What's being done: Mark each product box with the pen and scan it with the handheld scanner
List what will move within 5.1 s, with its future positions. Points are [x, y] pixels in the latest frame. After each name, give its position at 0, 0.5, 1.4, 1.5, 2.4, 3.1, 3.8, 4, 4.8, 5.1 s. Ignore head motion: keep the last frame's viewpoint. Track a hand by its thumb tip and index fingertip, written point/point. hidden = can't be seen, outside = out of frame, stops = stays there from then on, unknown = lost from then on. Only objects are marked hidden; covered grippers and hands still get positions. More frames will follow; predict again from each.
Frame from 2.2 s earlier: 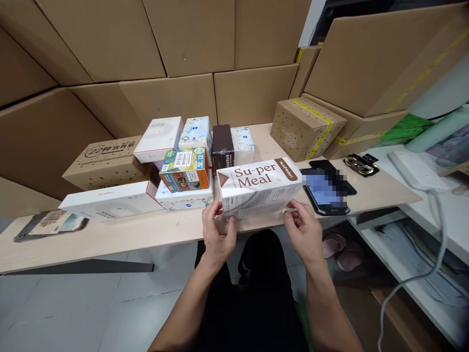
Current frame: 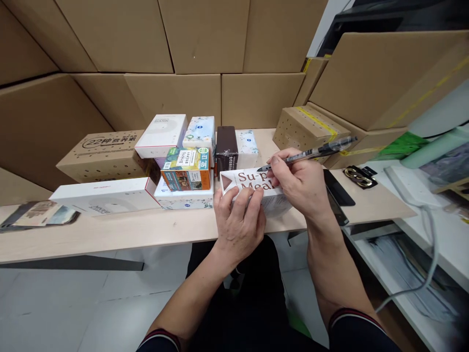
white Su-per Meal box: [260, 190] [259, 189] [262, 190] [262, 190] [262, 189] [264, 191] [245, 196] stops
black and clear pen: [308, 154] [302, 156] [318, 205] [301, 211] [291, 211] stops
black handheld scanner: [337, 208] [337, 208] [337, 208] [337, 208] [322, 200] [361, 202] [287, 228] [282, 225] [282, 217] [282, 215]
left hand: [257, 207]/[260, 190] [258, 207]/[260, 190] [258, 209]/[260, 191] [258, 209]/[260, 192] [258, 210]/[260, 192] [261, 214]/[262, 192] [270, 226]/[254, 188] [273, 227]/[254, 188] [270, 221]/[254, 186] [270, 220]/[254, 185]
right hand: [273, 157]/[270, 168] [268, 160]/[267, 172] [308, 189]/[303, 178] [298, 198]/[289, 188] [308, 209]/[336, 197] [330, 216]/[376, 198] [272, 234]/[313, 209] [271, 234]/[310, 210] [269, 230]/[309, 207] [268, 229]/[308, 206]

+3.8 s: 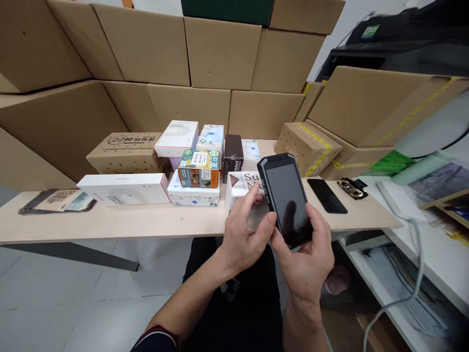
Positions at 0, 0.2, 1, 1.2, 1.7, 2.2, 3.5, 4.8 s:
white Su-per Meal box: [254, 191] [254, 191] [254, 191] [254, 191] [254, 191] [254, 191] [267, 197] [261, 214]
black handheld scanner: [286, 200] [282, 200] [282, 200] [282, 200] [281, 199] [331, 202] [314, 209] [314, 209]
left hand: [271, 216]/[259, 183] [273, 217]/[259, 183] [271, 213]/[259, 183] [271, 212]/[259, 183] [272, 212]/[259, 182] [245, 207]/[236, 184] [250, 217]/[221, 182] [271, 262]/[285, 263]
right hand: [272, 226]/[307, 204] [271, 226]/[304, 204] [269, 223]/[304, 201] [269, 222]/[303, 201] [268, 222]/[305, 201] [307, 220]/[354, 207] [307, 229]/[309, 221] [294, 241]/[290, 214]

